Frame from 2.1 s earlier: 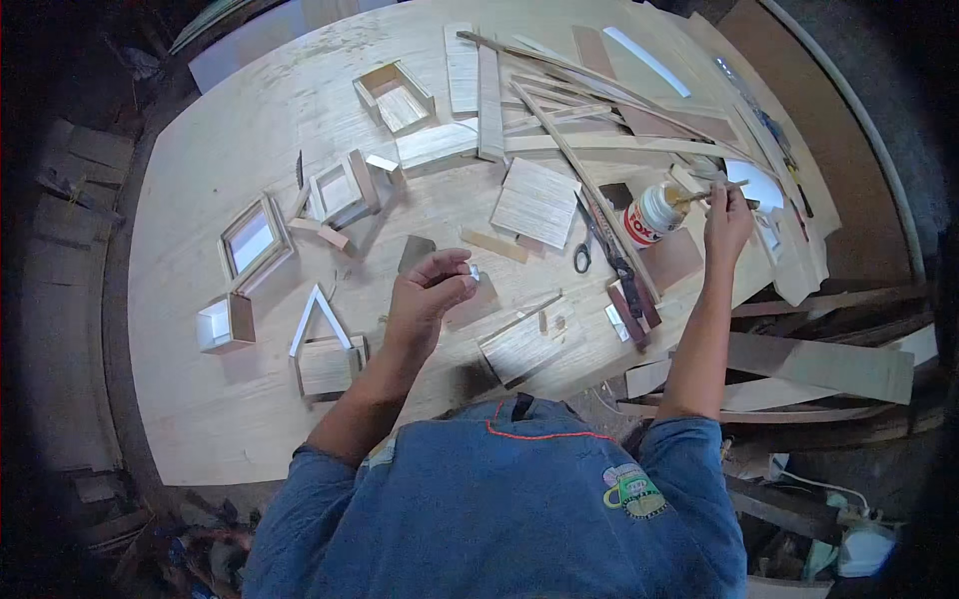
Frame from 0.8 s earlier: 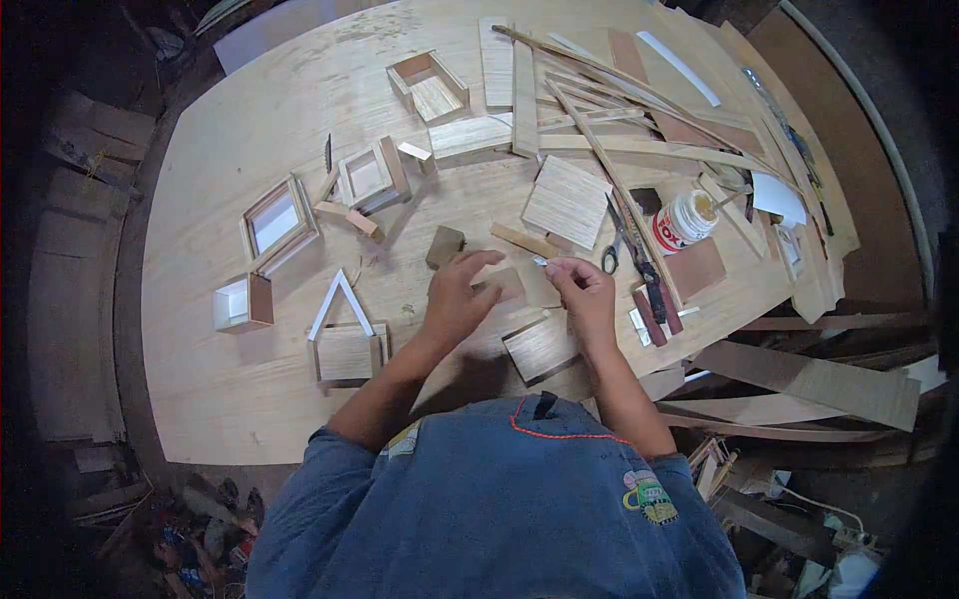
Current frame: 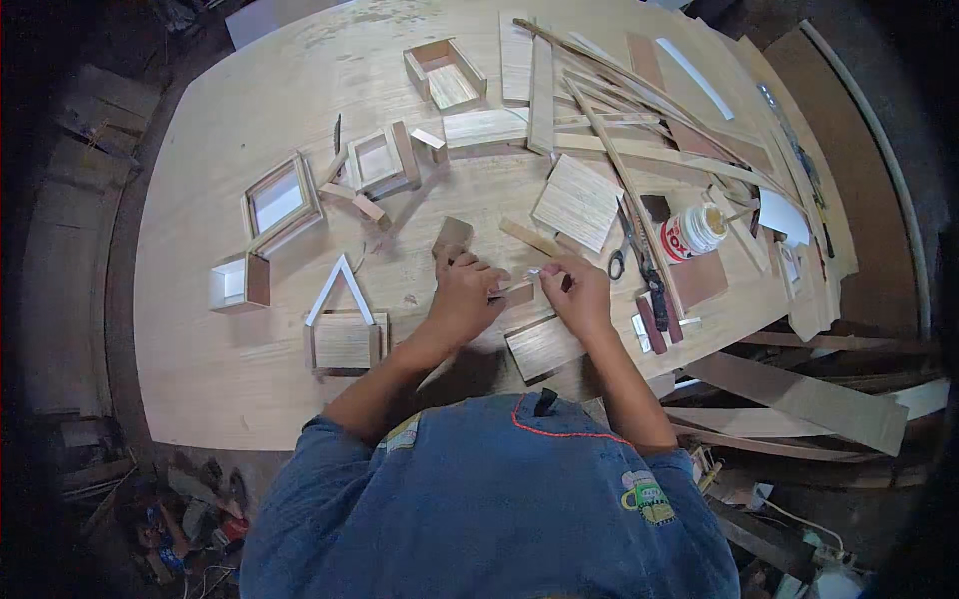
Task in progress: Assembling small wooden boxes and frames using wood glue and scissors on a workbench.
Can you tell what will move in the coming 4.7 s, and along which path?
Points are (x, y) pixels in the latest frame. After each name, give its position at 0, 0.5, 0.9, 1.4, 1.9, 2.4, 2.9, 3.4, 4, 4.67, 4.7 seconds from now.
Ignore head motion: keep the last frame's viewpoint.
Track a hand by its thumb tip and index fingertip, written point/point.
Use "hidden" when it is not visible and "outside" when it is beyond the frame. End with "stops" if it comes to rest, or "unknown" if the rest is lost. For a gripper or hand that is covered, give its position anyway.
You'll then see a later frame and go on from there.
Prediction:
small wooden block: (533, 271) (523, 278) (527, 281) (529, 279) (530, 282) (529, 279) (532, 281) (535, 281) (512, 269) stops
left hand: (501, 302)/(505, 281) (510, 298)/(504, 287) (522, 297)/(506, 296) (526, 296)/(506, 294) (530, 298)/(513, 293) (529, 297)/(513, 290) (530, 297)/(514, 291) (516, 298)/(507, 288) (496, 293)/(493, 280) stops
right hand: (544, 276)/(549, 270) (542, 291)/(546, 278) (541, 299)/(543, 284) (546, 300)/(543, 282) (544, 302)/(544, 289) (546, 298)/(541, 280) (553, 296)/(538, 277) (556, 290)/(543, 263) (578, 299)/(573, 280) (585, 308)/(585, 296) (583, 312)/(583, 299)

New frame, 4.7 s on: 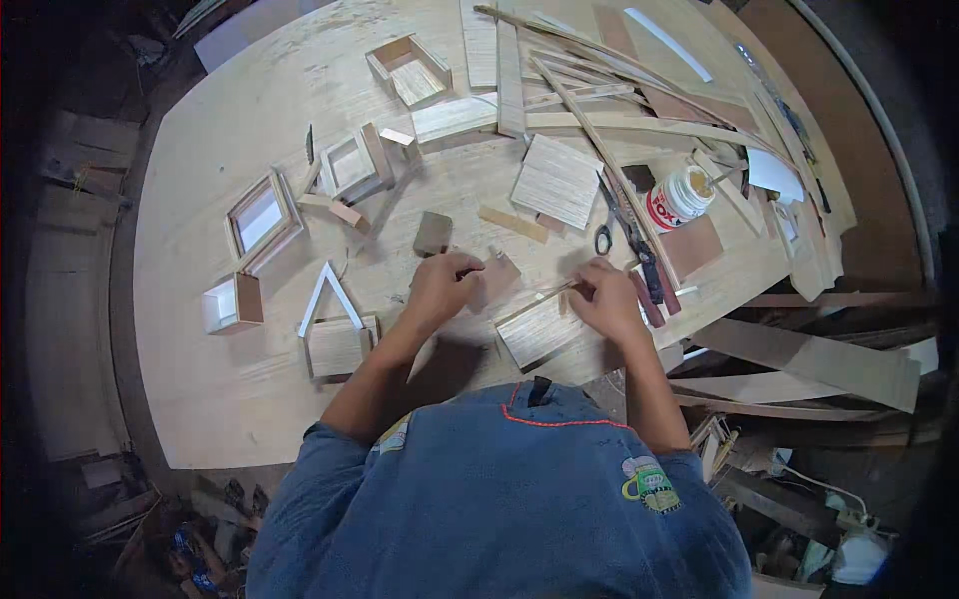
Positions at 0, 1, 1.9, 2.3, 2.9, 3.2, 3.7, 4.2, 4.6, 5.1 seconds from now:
small wooden block: (562, 304) (554, 301) (543, 287) (538, 289) (534, 295) (532, 293) (544, 320) (522, 306) (505, 297) (507, 295)
left hand: (477, 278)/(478, 267) (515, 295)/(517, 283) (537, 299)/(541, 287) (536, 299)/(534, 290) (534, 306)/(528, 300) (532, 303)/(534, 297) (538, 323)/(543, 320) (521, 314)/(527, 308) (507, 309)/(509, 298) (508, 308)/(513, 286)
right hand: (574, 293)/(573, 279) (562, 299)/(565, 296) (551, 303)/(552, 284) (543, 301)/(542, 295) (537, 312)/(536, 309) (538, 308)/(534, 310) (548, 306)/(548, 300) (728, 185)/(733, 183) (706, 169)/(707, 175) (713, 171)/(711, 175)

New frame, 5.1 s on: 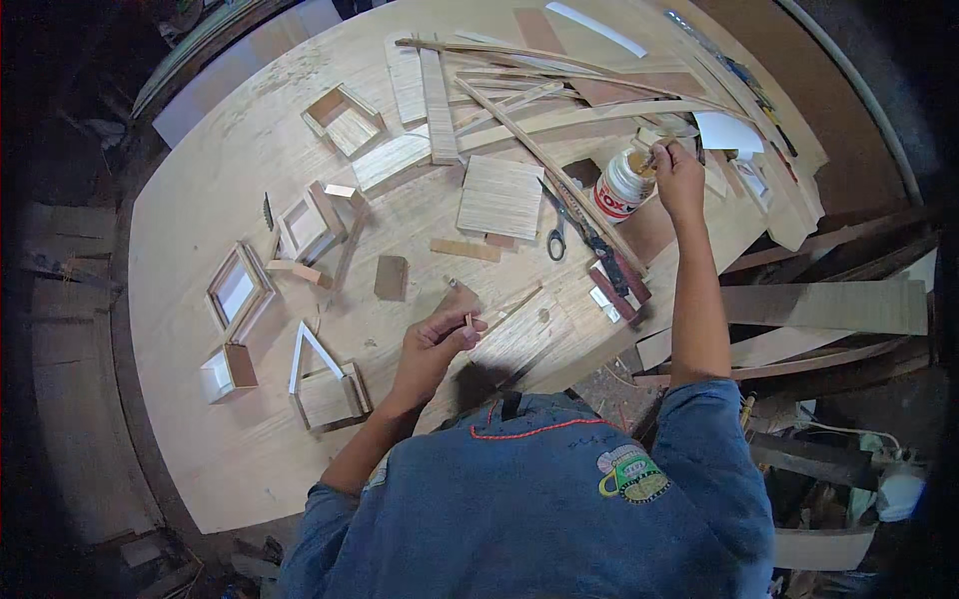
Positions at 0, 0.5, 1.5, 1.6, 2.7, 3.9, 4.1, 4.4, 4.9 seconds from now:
small wooden block: (469, 320) (472, 318) (474, 313) (476, 316) (503, 318) (498, 305) (483, 299) (418, 286) (419, 291)
left hand: (471, 333)/(474, 310) (466, 330)/(471, 307) (474, 327)/(474, 309) (474, 328)/(474, 309) (498, 329)/(500, 314) (491, 312)/(495, 293) (474, 304)/(479, 286) (413, 290)/(413, 270) (413, 298)/(418, 279)
right hand: (655, 147)/(656, 152) (658, 150)/(657, 155) (666, 150)/(662, 154) (665, 151)/(666, 153) (511, 322)/(505, 312) (512, 314)/(518, 310) (532, 311)/(537, 307) (648, 193)/(660, 181) (659, 138)/(657, 145)

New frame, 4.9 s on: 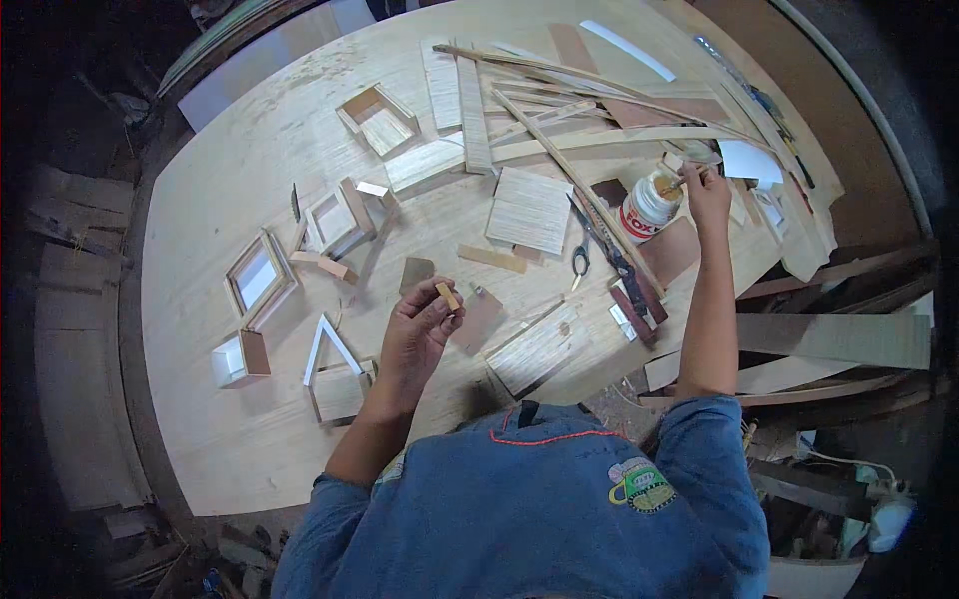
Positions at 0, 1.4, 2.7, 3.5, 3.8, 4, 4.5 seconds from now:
wooden glue applicator stick: (679, 180) (683, 184) (522, 283) (595, 243) (705, 200) (683, 195) (643, 178)
small wooden block: (447, 295) (450, 294) (489, 267) (457, 268) (410, 285) (415, 292) (432, 298)
left hand: (441, 301)/(446, 283) (440, 299)/(444, 284) (472, 275)/(479, 255) (442, 275)/(449, 257) (403, 289)/(407, 275) (409, 297)/(411, 285) (421, 302)/(427, 287)
right hand: (684, 162)/(682, 169) (692, 168)/(686, 181) (689, 275)/(664, 278) (736, 267)/(708, 270) (779, 215)/(764, 209) (761, 186)/(749, 189) (726, 183)/(743, 165)

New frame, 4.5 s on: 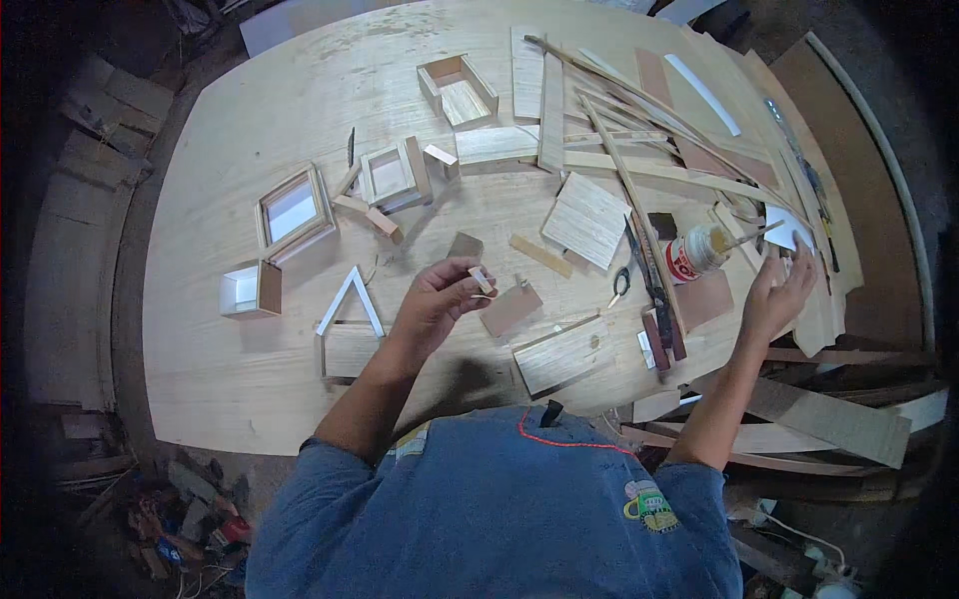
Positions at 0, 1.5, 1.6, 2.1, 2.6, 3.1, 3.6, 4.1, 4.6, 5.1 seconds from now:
small wooden block: (481, 280) (486, 269) (473, 271) (484, 300) (482, 307) (479, 309) (479, 308) (461, 298) (486, 318) (495, 329)
left hand: (470, 281)/(478, 267) (476, 272)/(483, 258) (468, 272)/(473, 261) (479, 304)/(482, 296) (475, 313)/(479, 303) (471, 314)/(474, 302) (470, 317)/(475, 306) (466, 308)/(464, 292) (472, 308)/(471, 306) (482, 318)/(488, 318)
right hand: (775, 248)/(793, 236) (563, 322)/(542, 295) (553, 319)/(546, 297) (522, 341)/(526, 320) (518, 338)/(520, 316) (514, 339)/(518, 316) (513, 336)/(518, 313) (514, 335)/(518, 313) (511, 328)/(513, 303) (507, 335)/(506, 312)

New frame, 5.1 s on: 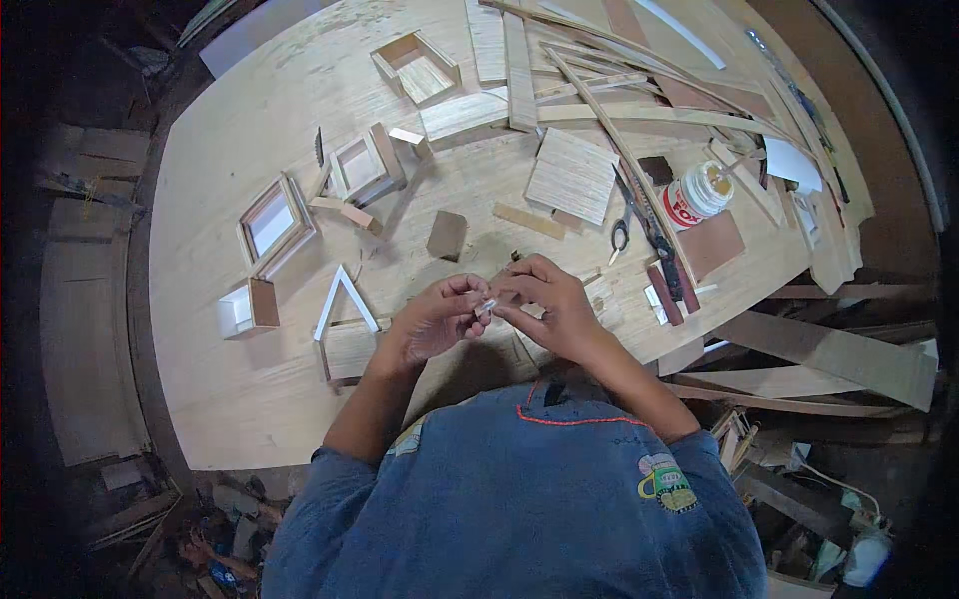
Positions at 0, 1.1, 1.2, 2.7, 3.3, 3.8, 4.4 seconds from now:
small wooden block: (485, 307) (476, 290) stops
left hand: (472, 297)/(480, 295) (467, 295)/(472, 280) (468, 296)/(473, 281) (469, 299)/(468, 271) (473, 309)/(468, 270) (455, 302)/(450, 267) (435, 294)/(432, 265)
right hand: (502, 310)/(497, 287) (521, 312)/(517, 288) (521, 311)/(517, 288) (514, 305)/(516, 286) (551, 241)/(552, 223) (553, 239)/(558, 230) (608, 218)/(607, 211)

